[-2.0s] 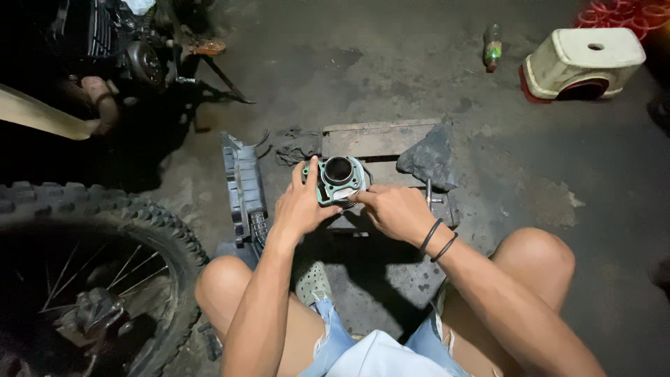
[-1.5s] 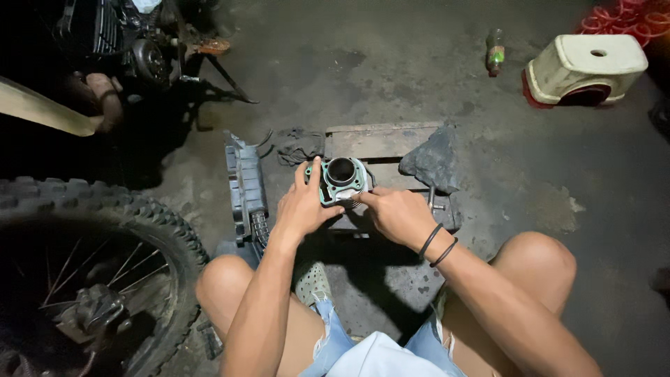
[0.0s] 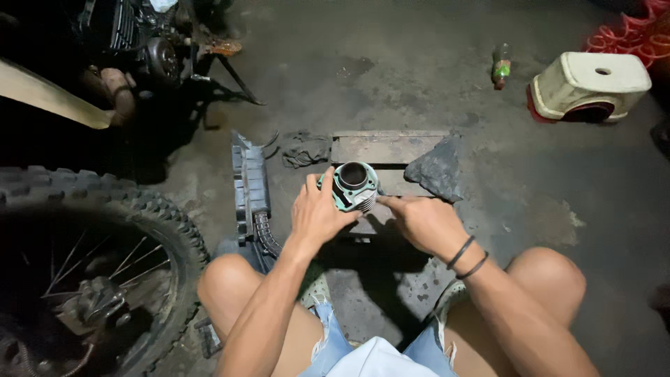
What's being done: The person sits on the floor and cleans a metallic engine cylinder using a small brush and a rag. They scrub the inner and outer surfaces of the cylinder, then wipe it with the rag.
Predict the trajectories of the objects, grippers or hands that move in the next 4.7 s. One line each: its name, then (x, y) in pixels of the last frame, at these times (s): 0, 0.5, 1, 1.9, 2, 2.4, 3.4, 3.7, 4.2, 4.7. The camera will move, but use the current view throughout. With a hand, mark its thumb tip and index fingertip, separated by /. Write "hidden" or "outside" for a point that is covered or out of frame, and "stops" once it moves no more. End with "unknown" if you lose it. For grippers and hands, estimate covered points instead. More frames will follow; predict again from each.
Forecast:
thin metal T-handle cleaning tool: (381, 200) (393, 196) stops
left hand: (357, 218)/(331, 169) (368, 227)/(334, 183) (364, 232)/(340, 174) stops
right hand: (397, 212)/(381, 201) (415, 209)/(401, 200) (416, 207)/(402, 195) (416, 211)/(398, 198) (415, 209)/(398, 198) (418, 207)/(400, 195) (406, 211)/(396, 203) stops

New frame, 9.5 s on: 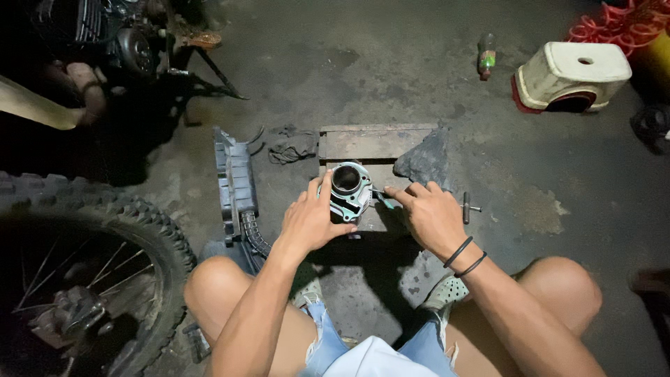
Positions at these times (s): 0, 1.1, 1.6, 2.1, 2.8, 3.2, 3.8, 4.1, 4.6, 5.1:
right hand: (405, 205)/(391, 192) (400, 206)/(389, 196) (399, 207)/(387, 198) (401, 208)/(388, 197) (395, 210)/(379, 201) (398, 207)/(385, 196) (394, 212)/(380, 203) stops

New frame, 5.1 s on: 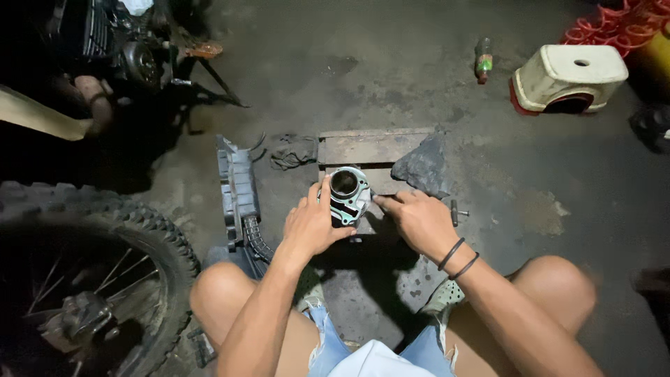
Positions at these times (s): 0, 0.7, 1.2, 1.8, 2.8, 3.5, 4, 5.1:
metal engine cylinder with green gasket: (347, 196) (354, 221) (354, 221) (362, 216) (359, 194) stops
thin metal T-handle cleaning tool: (375, 199) (405, 216) (405, 218) (390, 226) (389, 206) (383, 209) (383, 208) (386, 201)
left hand: (354, 233)/(327, 177) (361, 268)/(337, 221) (356, 264)/(335, 222) (368, 246)/(354, 195) (369, 227)/(345, 171) stops
right hand: (394, 210)/(380, 204) (417, 229)/(406, 220) (422, 232)/(411, 223) (401, 238)/(402, 242) (406, 221)/(393, 211) (399, 219)/(388, 214) (398, 219)/(388, 215) (407, 218)/(392, 208)

